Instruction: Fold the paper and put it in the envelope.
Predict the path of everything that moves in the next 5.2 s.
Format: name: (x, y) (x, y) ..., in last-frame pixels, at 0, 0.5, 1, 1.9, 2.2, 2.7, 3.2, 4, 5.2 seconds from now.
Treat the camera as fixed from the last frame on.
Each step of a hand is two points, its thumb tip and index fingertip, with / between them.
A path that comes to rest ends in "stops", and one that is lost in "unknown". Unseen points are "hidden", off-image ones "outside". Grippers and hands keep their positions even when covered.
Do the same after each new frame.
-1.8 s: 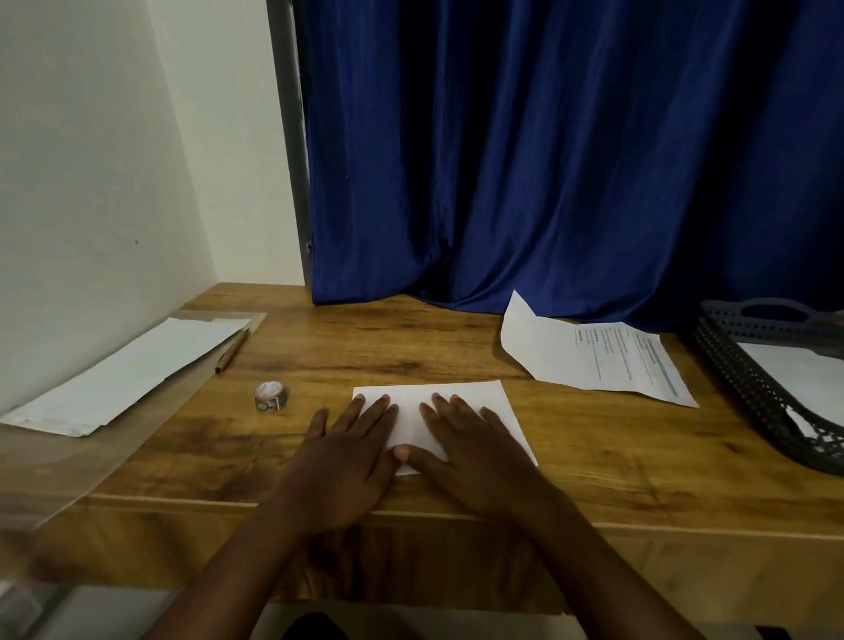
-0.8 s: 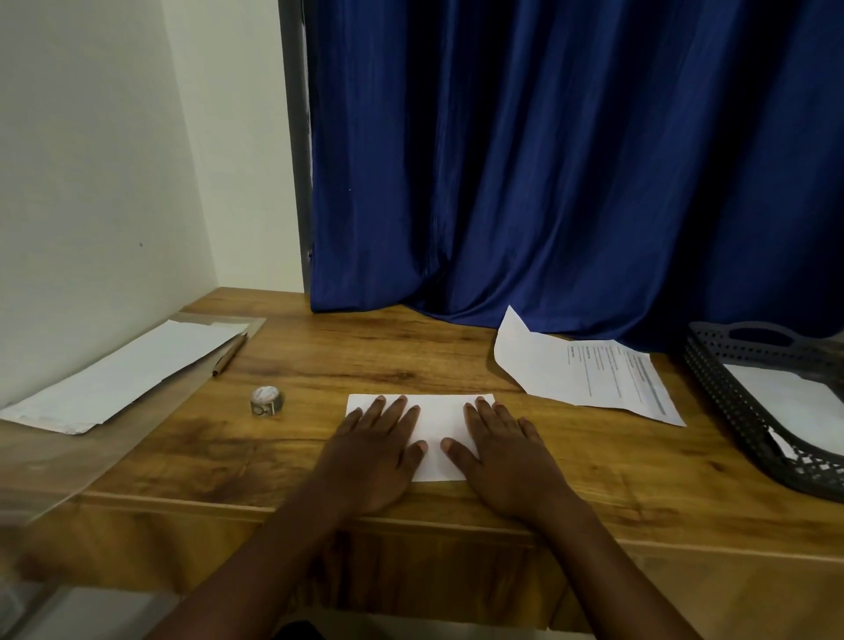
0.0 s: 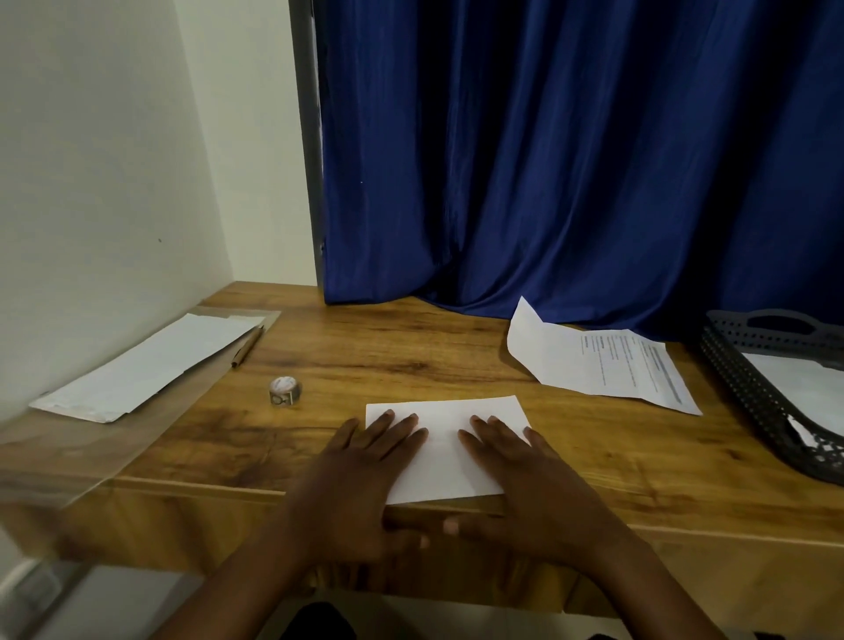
folded white paper: (444, 447) (467, 452) (463, 407) (468, 429) (464, 427) (454, 423) (447, 430) (481, 463) (491, 430)
white envelope: (156, 363) (156, 363) (156, 363) (156, 363) (156, 363) (156, 363) (156, 363) (156, 363) (183, 340)
left hand: (432, 531)/(426, 423) (419, 439)/(442, 446) (409, 360)/(430, 360) (470, 445)/(451, 396) (467, 450)/(451, 398) (454, 457)/(445, 395) (427, 436)/(405, 392) (432, 445)/(414, 379) (188, 377)/(155, 359)
right hand: (450, 520)/(460, 419) (519, 464)/(498, 447) (506, 379)/(500, 375) (499, 461)/(491, 411) (483, 429)/(485, 386) (430, 428)/(451, 392) (474, 432)/(489, 398) (466, 432)/(474, 445) (491, 406)/(497, 392)

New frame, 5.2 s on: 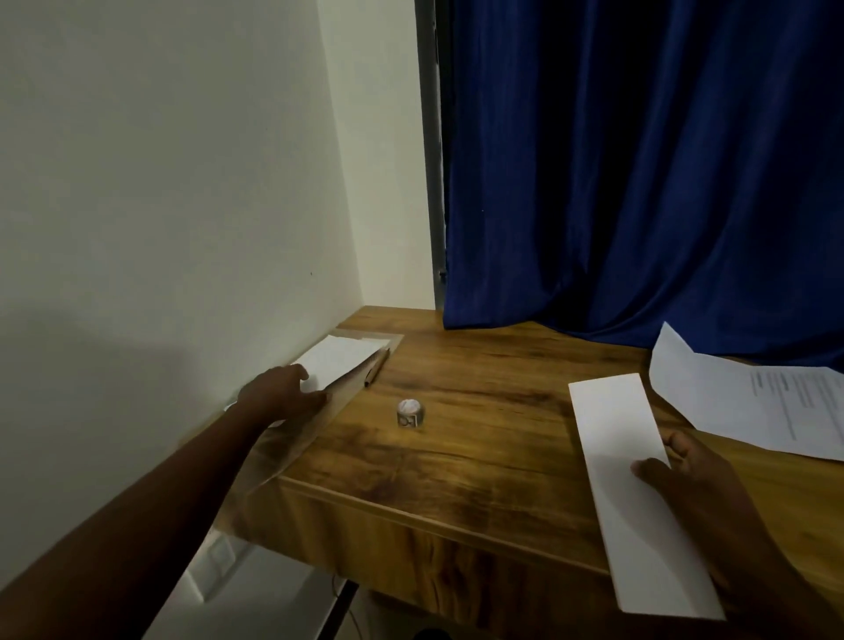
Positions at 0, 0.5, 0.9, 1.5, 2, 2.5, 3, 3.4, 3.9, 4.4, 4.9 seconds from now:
folded white paper: (633, 482) (632, 483) (634, 486) (706, 522) (697, 516) (669, 487) (681, 533) (671, 530) (665, 529) (667, 533) (728, 523)
white envelope: (327, 362) (314, 344) (413, 269) (584, 413) (596, 418) (538, 309) (597, 420) (572, 403) (574, 412) (576, 413) (557, 415)
left hand: (330, 395)/(305, 376) (284, 342)/(282, 353) (368, 295)/(386, 292) (496, 406)/(514, 390) (563, 469)/(571, 395) (513, 342)/(515, 333) (589, 450)/(574, 472) (651, 478)/(602, 442) (630, 466)/(603, 451) (619, 465)/(602, 453) (612, 461)/(594, 454)
right hand: (632, 454)/(639, 438) (629, 455)/(635, 438) (630, 458)/(604, 449) (687, 441)/(683, 453) (663, 438)/(660, 453) (671, 421)/(651, 444) (661, 449)/(654, 471) (642, 447)/(644, 474) (633, 451)/(643, 482) (627, 456)/(633, 475) (729, 474)/(727, 467)

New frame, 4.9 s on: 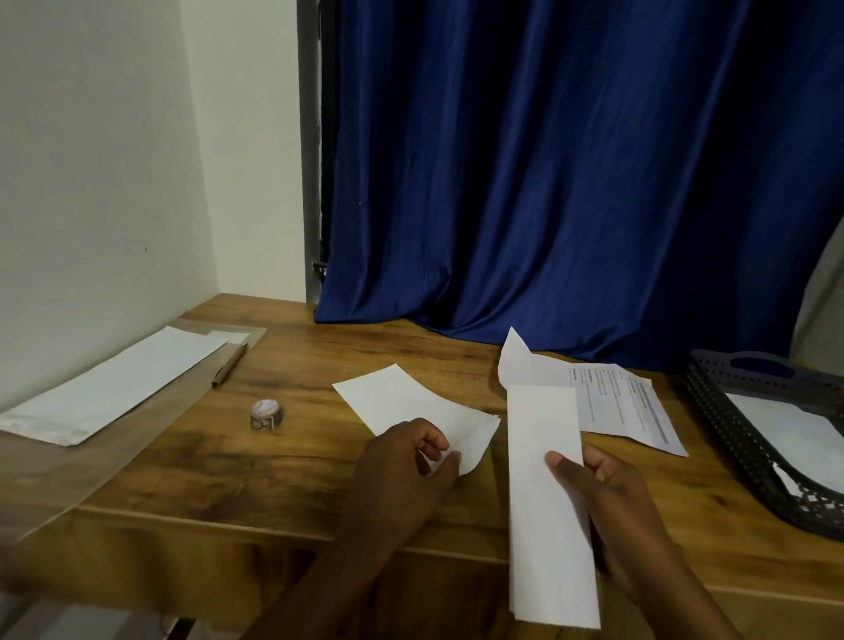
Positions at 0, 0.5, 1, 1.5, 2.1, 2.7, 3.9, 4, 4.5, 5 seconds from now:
folded white paper: (546, 495) (549, 555) (549, 555) (517, 510) (514, 503) (492, 483) hidden hidden hidden hidden
white envelope: (415, 410) (418, 417) (419, 419) (430, 418) (427, 420) (425, 419) (422, 409) (421, 408) (424, 418) (437, 456)
left hand: (463, 450)/(448, 445) (469, 461)/(453, 453) (471, 463)/(459, 456) (475, 468)/(466, 460) (467, 465)/(457, 458) (463, 461)/(454, 457) (462, 462)/(455, 459) (462, 464)/(453, 461) (480, 478)/(465, 462) (486, 486)/(459, 434)
right hand: (549, 454)/(548, 447) (529, 495)/(519, 499) (514, 483)/(534, 526) (488, 453)/(508, 477) (540, 503)/(539, 530) (517, 491)/(522, 520) (464, 433)/(494, 417) (463, 433)/(491, 419) (484, 439)/(489, 426) (530, 437)/(524, 415)

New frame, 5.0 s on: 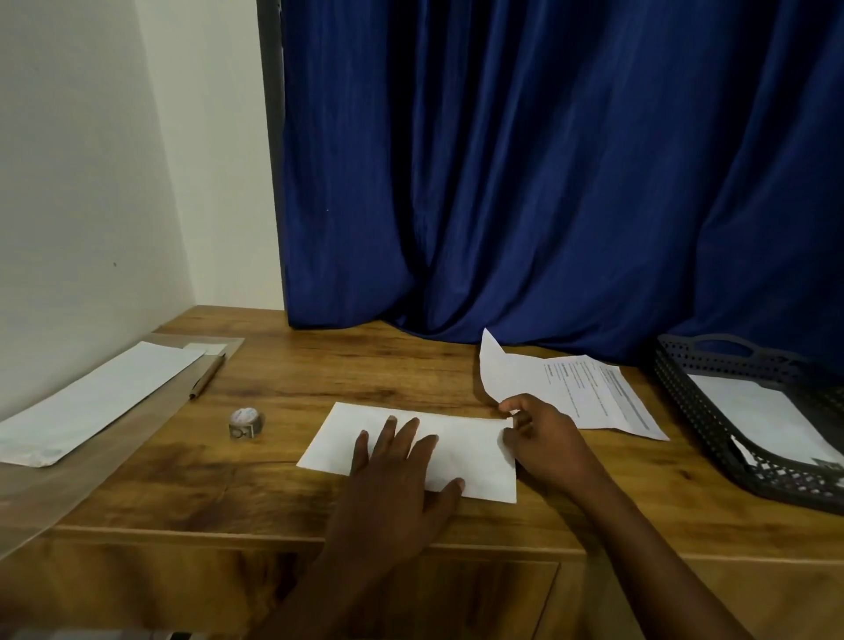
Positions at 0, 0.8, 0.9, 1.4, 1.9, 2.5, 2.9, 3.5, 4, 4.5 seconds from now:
white envelope: (411, 450) (417, 467) stops
small roll of stamps: (245, 422) (245, 422) (245, 422) (245, 422) (255, 420) (296, 398) (446, 432) (450, 440) (443, 437) (439, 436)
small brown postage stamp: hidden hidden hidden hidden hidden hidden hidden hidden (465, 445) (495, 428)
left hand: (463, 477)/(438, 429) (447, 476)/(421, 429) (446, 482)/(417, 428) (295, 412)/(273, 367) (235, 436)/(258, 402) (303, 413)/(307, 378) (447, 456)/(448, 414) (448, 466)/(452, 424) (453, 458)/(443, 425) (453, 452)/(444, 421)
right hand: (506, 428)/(499, 407) (453, 466)/(464, 425) (459, 467)/(466, 424) (460, 471)/(464, 423) (462, 471)/(465, 421) (461, 468)/(465, 420) (473, 445)/(476, 418) (468, 451)/(465, 434) (475, 450)/(475, 451) (505, 429)/(497, 434)

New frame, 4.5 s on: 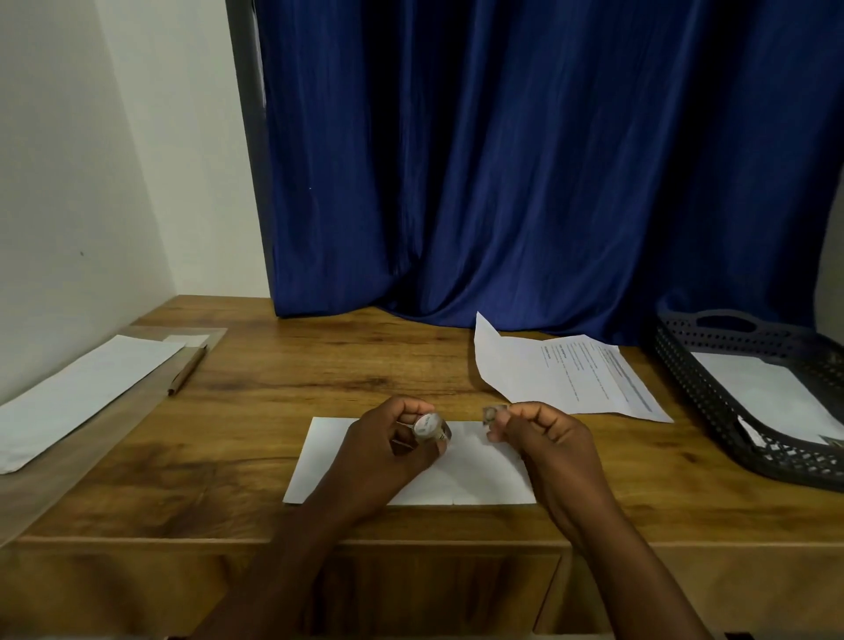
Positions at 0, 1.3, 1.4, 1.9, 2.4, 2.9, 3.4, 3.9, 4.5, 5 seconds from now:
small roll of stamps: (430, 429) (436, 440) (436, 441) (441, 448) stops
small brown postage stamp: (491, 416) (477, 439) stops
left hand: (447, 443)/(437, 410) (452, 453)/(449, 418) (452, 453)/(449, 419) (454, 464)/(453, 424) stops
right hand: (501, 417)/(493, 423) (470, 437)/(476, 429) (470, 437)/(475, 429) (471, 434)/(479, 421) (460, 430)/(479, 422) (466, 416)/(483, 419) (463, 442)/(479, 412) (464, 426)/(484, 413) (461, 423)/(484, 414) (499, 380)/(490, 398)

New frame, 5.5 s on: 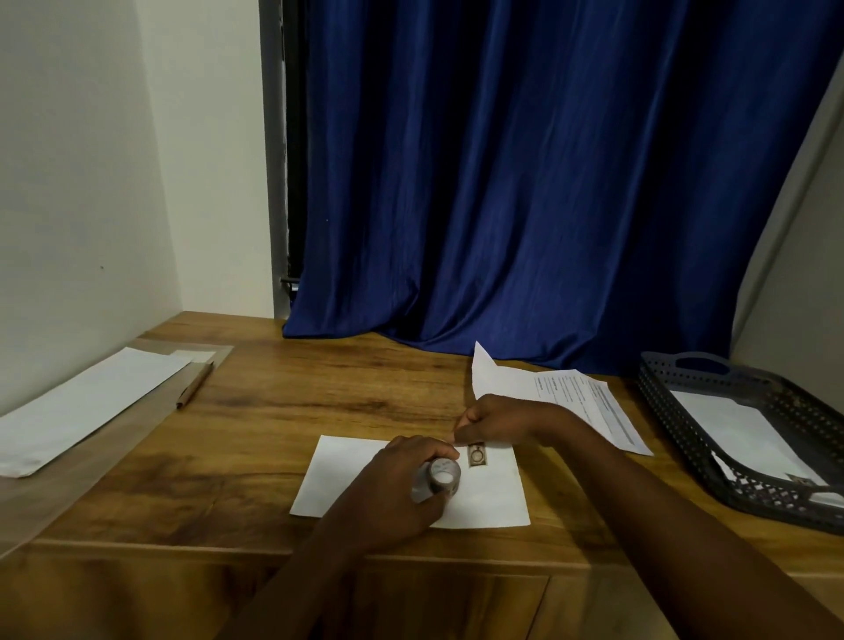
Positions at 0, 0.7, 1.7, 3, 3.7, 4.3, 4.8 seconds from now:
white envelope: (411, 482) (498, 445) (769, 427) hidden (732, 429) stops
small roll of stamps: (443, 475) (409, 430) (421, 453) (222, 406) (228, 411) stops
small brown postage stamp: (476, 454) (560, 441) hidden hidden hidden hidden (794, 472)
printed paper sheet: (563, 400) (563, 400) (563, 400) (560, 402) (472, 447) (458, 467) (443, 474)
left hand: (452, 491)/(454, 448) (419, 443)/(409, 406) (427, 474)/(430, 448) (237, 400)/(227, 399) (338, 402)/(333, 369) (426, 478)/(414, 434) (424, 483)/(415, 435)
right hand: (444, 438)/(461, 445) (538, 437)/(532, 423) (777, 457)/(811, 451) (506, 419)/(514, 419) (424, 522)/(419, 468) (427, 441)/(418, 422) (451, 442)/(470, 413)

